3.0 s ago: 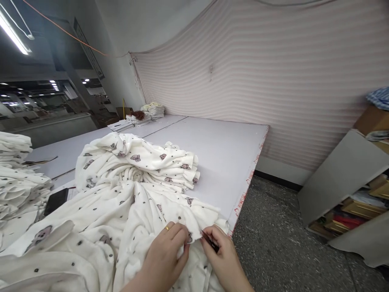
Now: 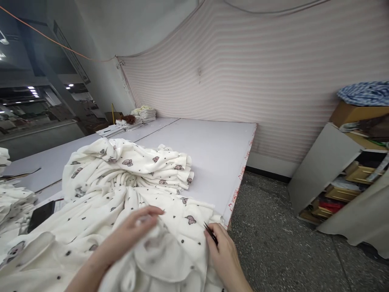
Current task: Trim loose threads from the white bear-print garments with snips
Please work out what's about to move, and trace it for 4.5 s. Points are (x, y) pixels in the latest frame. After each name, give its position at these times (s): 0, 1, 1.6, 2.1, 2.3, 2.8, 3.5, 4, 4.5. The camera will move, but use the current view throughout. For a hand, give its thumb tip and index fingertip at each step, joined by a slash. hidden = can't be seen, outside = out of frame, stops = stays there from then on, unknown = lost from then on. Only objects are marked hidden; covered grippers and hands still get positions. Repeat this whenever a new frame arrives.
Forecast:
black thread snips: (211, 234) (191, 241) (190, 244) (185, 230) (184, 245) (188, 245) (203, 233) (191, 275) (208, 240)
white bear-print garment bundle: (137, 242) (127, 246) (117, 249) (112, 251) (112, 251) (110, 256) (119, 260) (116, 267) (121, 261)
left hand: (157, 213)/(163, 209) (162, 266)/(164, 250) (162, 238)/(171, 234) (165, 239)/(170, 244) (166, 239)/(171, 240) (172, 243)/(177, 248) (68, 251)/(76, 245) (172, 243)/(178, 233) (167, 271)/(167, 263)
right hand: (208, 234)/(204, 234) (196, 247)/(184, 238) (184, 242)/(174, 230) (177, 233)/(176, 230) (177, 246)/(174, 238) (177, 244)/(173, 242) (198, 230)/(194, 223) (185, 270)/(175, 270) (208, 240)/(202, 233)

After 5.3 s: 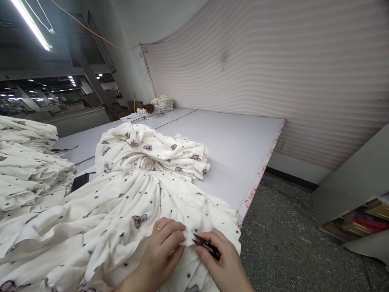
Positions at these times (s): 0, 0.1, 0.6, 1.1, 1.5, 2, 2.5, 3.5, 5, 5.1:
black thread snips: (207, 246) (204, 241) (200, 232) (200, 235) (202, 230) (224, 224) (210, 222) (206, 226) (221, 225) (217, 228)
white bear-print garment bundle: (140, 231) (140, 231) (141, 229) (140, 228) (141, 227) (139, 227) (133, 242) (136, 235) (138, 227) (138, 226)
left hand: (179, 239)/(184, 243) (183, 237)/(185, 241) (189, 230)/(191, 232) (189, 228)/(193, 231) (182, 219)/(183, 222) (164, 213)/(163, 212) (151, 238)/(148, 233) (186, 234)/(187, 240) (174, 213)/(174, 218) (170, 207)/(171, 208)
right hand: (198, 246)/(194, 238) (199, 241)/(196, 236) (193, 230)/(190, 232) (193, 235)/(190, 227) (199, 227)/(195, 232) (216, 221)/(214, 226) (202, 219)/(201, 227) (202, 228)/(198, 228) (209, 223)/(210, 216) (209, 226)/(206, 219)

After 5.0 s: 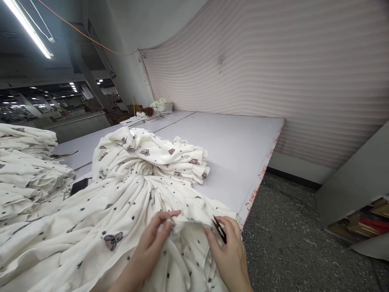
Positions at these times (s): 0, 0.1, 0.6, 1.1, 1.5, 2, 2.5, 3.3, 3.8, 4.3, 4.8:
black thread snips: (220, 230) (217, 233) (199, 220) (200, 248) (207, 226) (202, 236) (204, 237) (206, 239) (216, 262) (210, 264) (208, 261)
white bear-print garment bundle: (134, 235) (134, 234) (139, 231) (138, 226) (136, 228) (135, 231) (133, 232) (134, 233) (134, 237) stops
left hand: (170, 220)/(171, 224) (167, 212)/(168, 214) (146, 202)/(142, 211) (180, 220)/(182, 214) (166, 228)/(170, 230) (181, 238)/(166, 247) (190, 238)/(192, 237) (184, 249)/(185, 248) (176, 250)/(180, 261) (180, 252)/(181, 261) (179, 255)/(177, 260)
right hand: (208, 228)/(209, 221) (208, 232)/(205, 224) (200, 218)/(199, 210) (192, 243)/(183, 245) (199, 232)/(196, 218) (204, 240)/(198, 235) (195, 228)/(194, 237) (200, 246)/(197, 235) (207, 268)/(200, 253) (198, 265)/(192, 257) (198, 261)/(192, 257)

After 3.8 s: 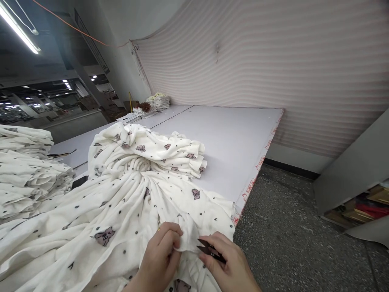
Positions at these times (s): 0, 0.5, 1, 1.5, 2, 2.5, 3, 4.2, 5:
black thread snips: (211, 251) (206, 252) (204, 250) (226, 240) (235, 250) (201, 226) (217, 249) (224, 231) (217, 227)
white bear-print garment bundle: (131, 230) (130, 231) (131, 230) (131, 233) (138, 229) (134, 229) (133, 224) (137, 220) (137, 218)
left hand: (173, 240)/(176, 251) (176, 242)/(177, 250) (176, 245)/(173, 250) (135, 247)/(160, 232) (185, 233)/(194, 233) (164, 243)/(160, 238) (189, 231)/(202, 227) (203, 225)/(205, 230) (206, 226)/(207, 229)
right hand: (203, 256)/(197, 243) (194, 254)/(188, 247) (194, 250)/(189, 246) (223, 237)/(217, 229) (222, 245)/(217, 241) (198, 232)/(193, 224) (217, 245)/(208, 234) (217, 232)/(214, 228) (211, 221)/(207, 225)

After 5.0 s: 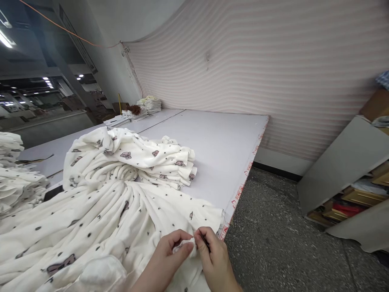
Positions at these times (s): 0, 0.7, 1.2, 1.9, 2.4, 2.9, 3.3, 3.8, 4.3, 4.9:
black thread snips: (205, 240) (206, 243) (229, 229) (234, 225) (225, 221) (220, 238) (211, 233) (211, 235) (218, 232) (223, 250)
white bear-print garment bundle: (115, 238) (116, 235) (123, 231) (138, 215) (133, 220) (125, 225) (124, 225) stops
left hand: (193, 241)/(195, 243) (194, 237)/(193, 237) (172, 214)/(172, 215) (211, 206)/(214, 211) (197, 224)/(197, 218) (193, 220)/(191, 227) (198, 227)/(198, 226) (196, 223)/(196, 229) (197, 227)/(201, 230) (189, 239)/(195, 242)
right hand: (198, 234)/(195, 239) (197, 241)/(192, 235) (219, 224)/(218, 218) (226, 217)/(225, 213) (218, 216)/(216, 220) (213, 235)/(209, 221) (205, 228)/(198, 227) (205, 234)/(200, 224) (209, 230)/(205, 221) (213, 251)/(209, 239)

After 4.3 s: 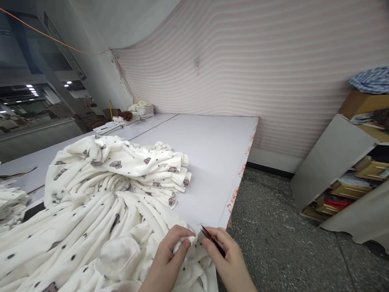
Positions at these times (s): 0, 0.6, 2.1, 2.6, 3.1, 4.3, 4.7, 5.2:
black thread snips: (213, 241) (219, 260) (203, 210) (181, 217) (173, 220) (186, 208) (186, 208) (184, 217)
white bear-print garment bundle: (109, 245) (109, 248) outside outside (23, 249) stops
white bear-print garment bunch: (119, 167) (119, 167) (119, 167) (119, 167) (124, 196) (121, 188) (119, 187) (117, 190)
left hand: (191, 237)/(196, 240) (183, 251)/(189, 254) unknown
right hand: (203, 240)/(200, 229) (208, 262)/(204, 249) (197, 208)/(198, 210) (168, 220)/(165, 224) (168, 216)/(162, 216) (178, 205)/(177, 201) (176, 204)/(173, 211) (177, 218)/(174, 207)

